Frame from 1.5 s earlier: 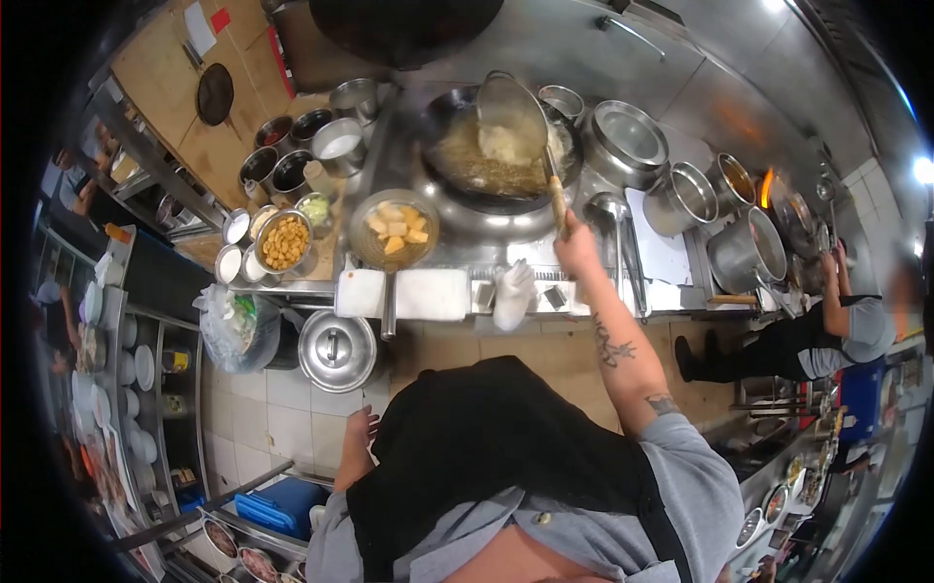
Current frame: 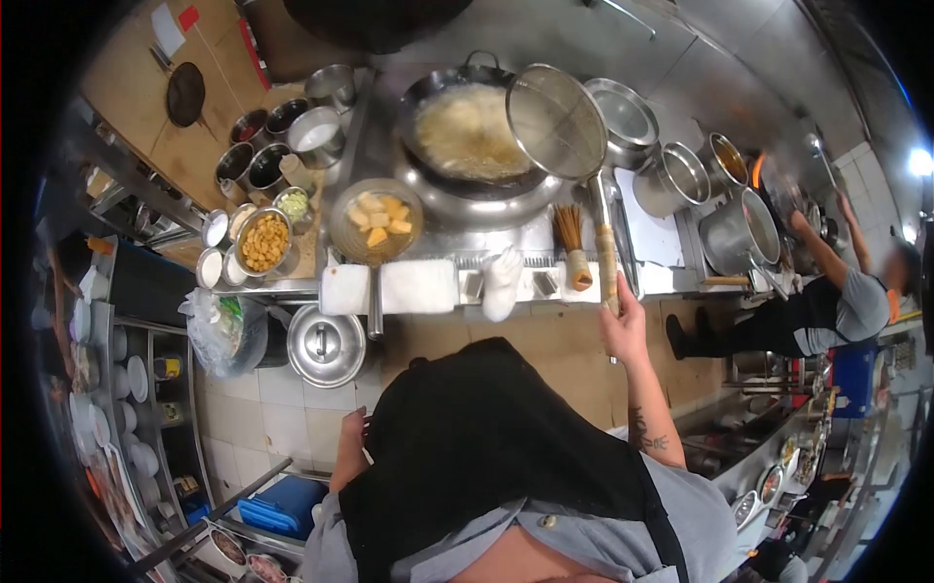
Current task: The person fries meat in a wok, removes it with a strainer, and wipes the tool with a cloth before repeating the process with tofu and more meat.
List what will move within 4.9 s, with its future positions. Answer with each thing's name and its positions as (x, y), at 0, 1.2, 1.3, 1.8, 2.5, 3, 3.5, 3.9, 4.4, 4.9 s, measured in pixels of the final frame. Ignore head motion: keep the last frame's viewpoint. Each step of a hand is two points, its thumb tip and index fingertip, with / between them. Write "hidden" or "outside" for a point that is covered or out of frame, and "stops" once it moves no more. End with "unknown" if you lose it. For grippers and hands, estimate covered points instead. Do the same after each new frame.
wire mesh strainer with wooden handle: (558, 124) (500, 93) (504, 78) (536, 87) (588, 129) (525, 93) (490, 119) stops
perforated steel skimmer: (376, 224) (376, 224) (376, 224) (376, 224) (376, 224) (376, 224) (370, 227) (358, 193) (373, 221) (515, 260)
fried tofu pieces: (378, 217) (378, 217) (378, 217) (378, 217) (378, 217) (378, 217) (373, 219) (360, 182) (378, 220) (523, 263)
left hand: (363, 407)/(366, 411) (366, 422)/(370, 423) (362, 411)/(364, 413) (363, 394)/(364, 396) (367, 382)/(367, 384) (367, 385)/(369, 386) (368, 289)/(381, 295) (374, 297)/(371, 293) (371, 301)/(367, 305) (425, 369)/(426, 358)
right hand: (604, 307)/(619, 275) (563, 237)/(573, 206) (567, 237)/(579, 205) (587, 260)/(601, 225) (617, 318)/(633, 289) (552, 236)/(563, 202) (567, 279)/(589, 257) (550, 438)/(560, 429) (555, 420)/(563, 411) (547, 475)/(546, 476)

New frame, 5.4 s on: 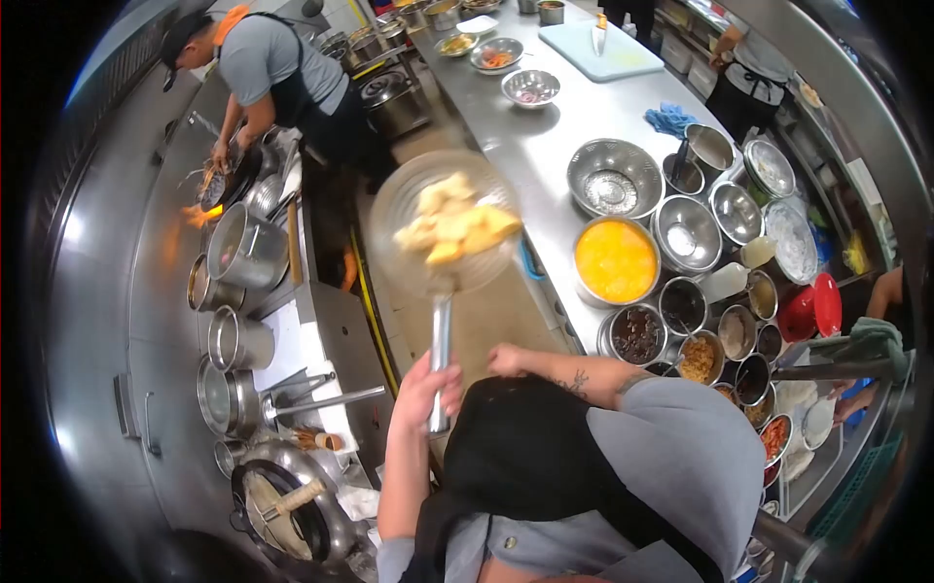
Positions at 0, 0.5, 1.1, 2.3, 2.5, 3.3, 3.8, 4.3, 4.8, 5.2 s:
wire mesh strainer with wooden handle: (270, 513) (270, 513) (270, 513) (270, 513) (270, 513) (266, 516) (240, 538) (275, 544) (258, 532) (201, 484)
perforated steel skimmer: (444, 226) (582, 135) (331, 354) (368, 579) stops
fried tofu pieces: (454, 222) (614, 174) (601, 185) (601, 185) (601, 185) hidden hidden hidden hidden hidden
left hand: (456, 369)/(454, 358) (563, 234)/(549, 226) (396, 475)/(389, 459) (403, 580)/(405, 573) (409, 582)/(411, 574) (534, 542)/(535, 536) (524, 551)/(530, 543) (530, 546)/(530, 542) (523, 546)/(527, 538) (529, 550)/(533, 543)
right hand: (489, 372)/(487, 364) (491, 348)/(490, 341) (493, 399)/(501, 392) (464, 421)/(468, 412) (469, 406)/(473, 400) (312, 501)/(282, 496) (304, 552)/(295, 547) (325, 566)/(322, 561) (291, 551)/(294, 549) (255, 502)/(250, 498)

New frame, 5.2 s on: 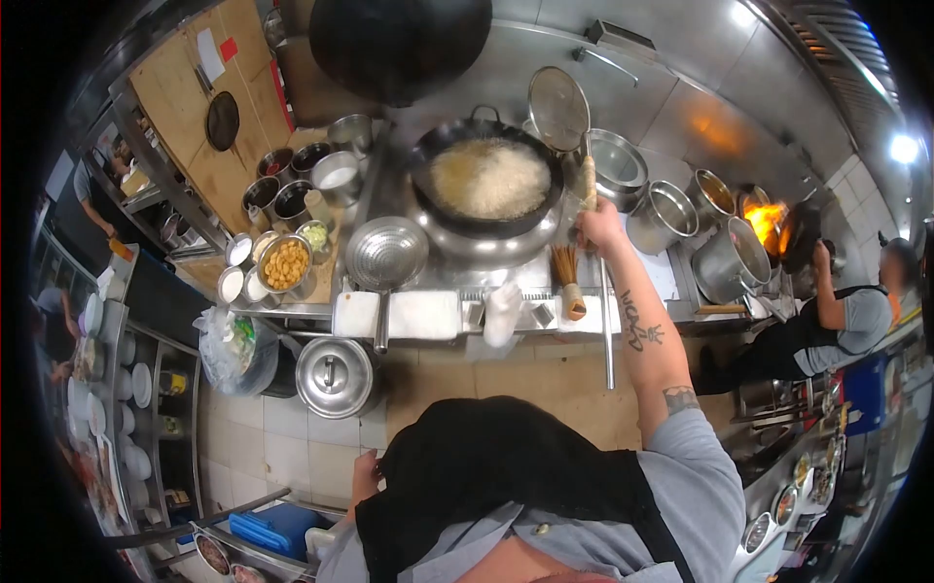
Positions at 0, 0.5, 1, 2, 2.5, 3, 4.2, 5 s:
wire mesh strainer with wooden handle: (559, 109) (501, 127) (482, 124) (557, 107) (544, 115) (578, 99) (501, 147) (504, 143)
left hand: (375, 453)/(380, 456) (362, 451)/(367, 455) (384, 445)/(386, 449) (382, 430)/(384, 435) (385, 432)/(387, 436) (395, 450)/(402, 460) (387, 446)/(391, 451) (379, 440)/(379, 443)
right hand: (583, 217)/(581, 208) (552, 219)/(549, 205) (545, 212)/(542, 206) (591, 204)/(591, 196) (587, 215)/(584, 205) (598, 192)/(607, 165) (535, 224)/(532, 222) (535, 240)/(533, 228)

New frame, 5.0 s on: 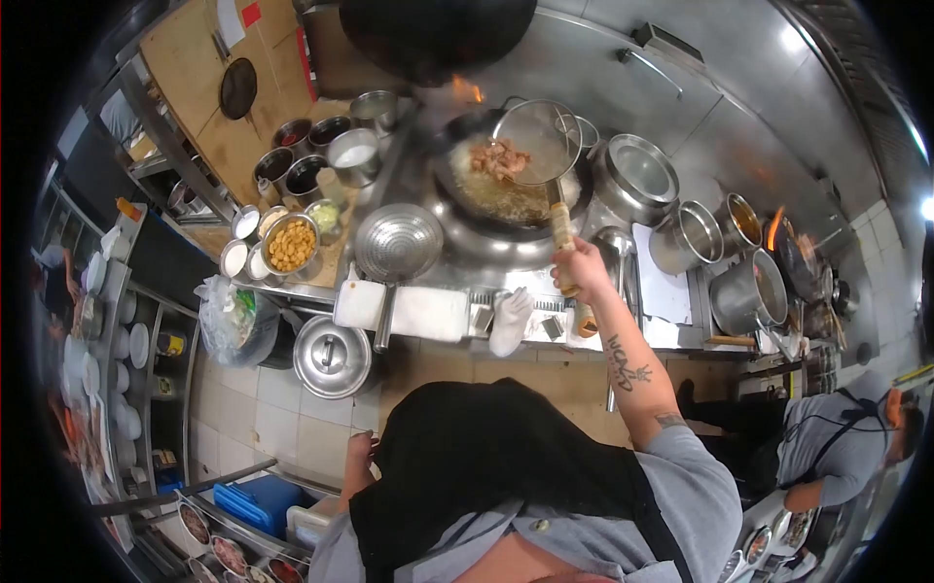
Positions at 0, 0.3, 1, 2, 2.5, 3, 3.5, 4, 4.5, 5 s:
wire mesh strainer with wooden handle: (536, 143) (538, 126) (539, 161) (578, 116) (535, 130) (588, 89) (620, 106) (584, 129) (506, 177) (542, 153)
left hand: (370, 432)/(370, 434) (374, 432)/(374, 435) (370, 431)/(372, 433) (373, 423)/(374, 426) (371, 425)/(374, 430) (382, 449)/(381, 450) (382, 445)/(387, 452) (379, 431)/(380, 433) (383, 440)/(385, 438) (381, 441)/(379, 444)
right hand: (557, 256)/(556, 241) (585, 251)/(590, 227) (573, 278)/(571, 258) (619, 251)/(629, 223) (565, 230)/(562, 217) (619, 197)/(623, 177) (638, 206)/(651, 184) (611, 258)/(622, 233) (602, 254)/(586, 250) (564, 264)/(563, 246)

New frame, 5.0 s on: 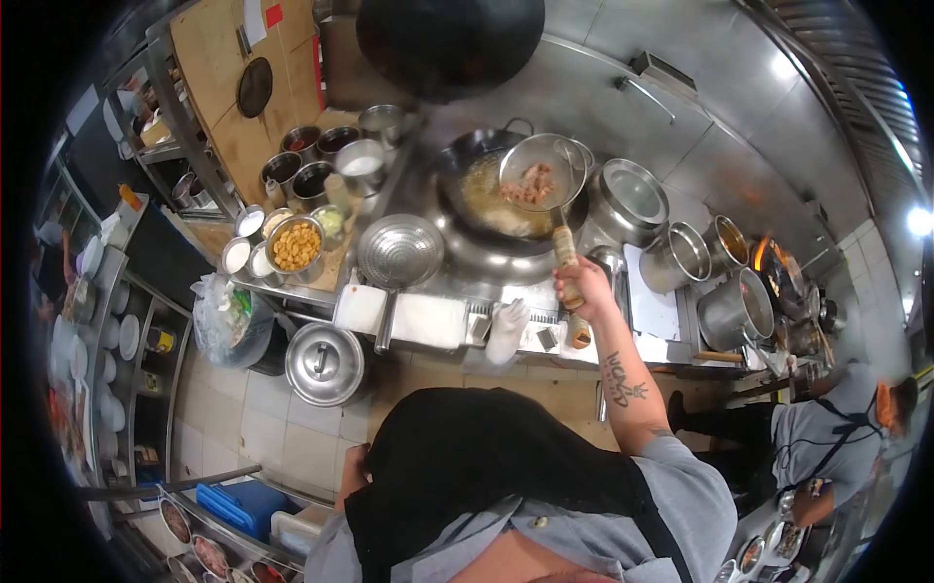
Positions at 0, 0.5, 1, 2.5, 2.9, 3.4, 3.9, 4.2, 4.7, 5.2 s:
wire mesh strainer with wooden handle: (543, 172) (527, 153) (508, 180) (571, 254) stops
thin white wiping cloth: hidden hidden hidden (483, 347) (475, 359) (475, 361) (475, 357) (467, 361) (485, 360) (485, 360)
left hand: (373, 447)/(371, 451) (362, 434)/(361, 440) (365, 418)/(365, 424) (482, 347)/(473, 342) (484, 357)/(476, 363) (473, 384)/(472, 386) (469, 385)/(456, 387) (482, 382)/(458, 378) (437, 413)/(431, 410) (430, 408)/(428, 410)
right hand: (563, 272)/(561, 256) (570, 278)/(581, 250) (548, 316)/(566, 283) (511, 538)/(511, 537) (493, 536)/(495, 535) (484, 532)/(485, 531) (489, 524)/(493, 523) (491, 527)/(494, 526) (540, 542)/(539, 535) outside

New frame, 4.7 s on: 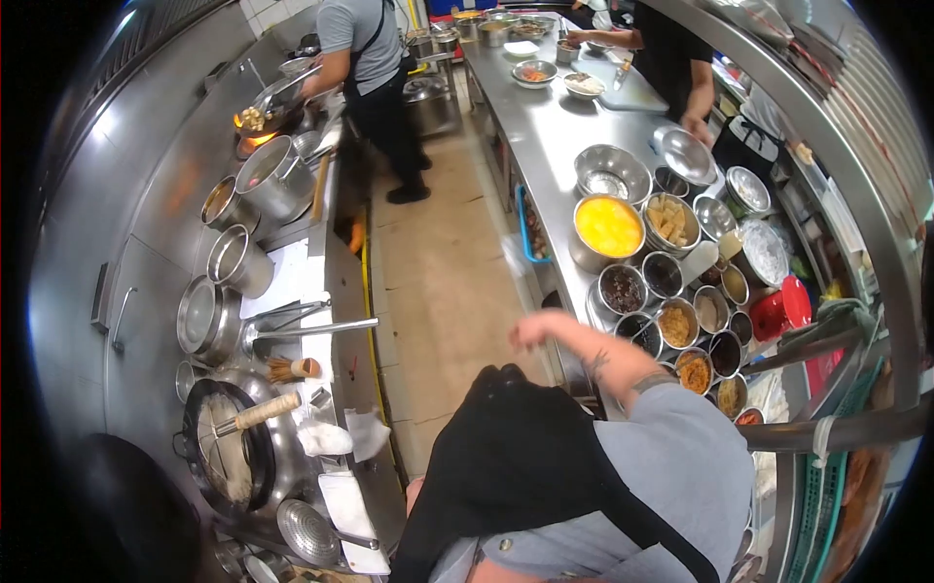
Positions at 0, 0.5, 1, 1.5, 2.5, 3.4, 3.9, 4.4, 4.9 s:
small steel cup of meat: hidden hidden (589, 131) (595, 132) (603, 151) (509, 164) (350, 435) (359, 490) (334, 492)
left hand: (422, 476)/(424, 478) (422, 480)/(427, 479) (420, 488)/(426, 491) (433, 479)/(434, 479) (431, 474)/(441, 485) (424, 433)/(426, 433) (342, 477)/(354, 442) (352, 528)/(359, 503) (390, 520)/(395, 510)
right hand: (516, 350)/(513, 347) (578, 156)/(571, 164) (531, 212)/(526, 209) (590, 130)/(592, 130) (595, 138)/(597, 132) (520, 169)/(517, 164) (372, 441)/(367, 449) (363, 513)/(363, 518) (340, 507)/(340, 508)

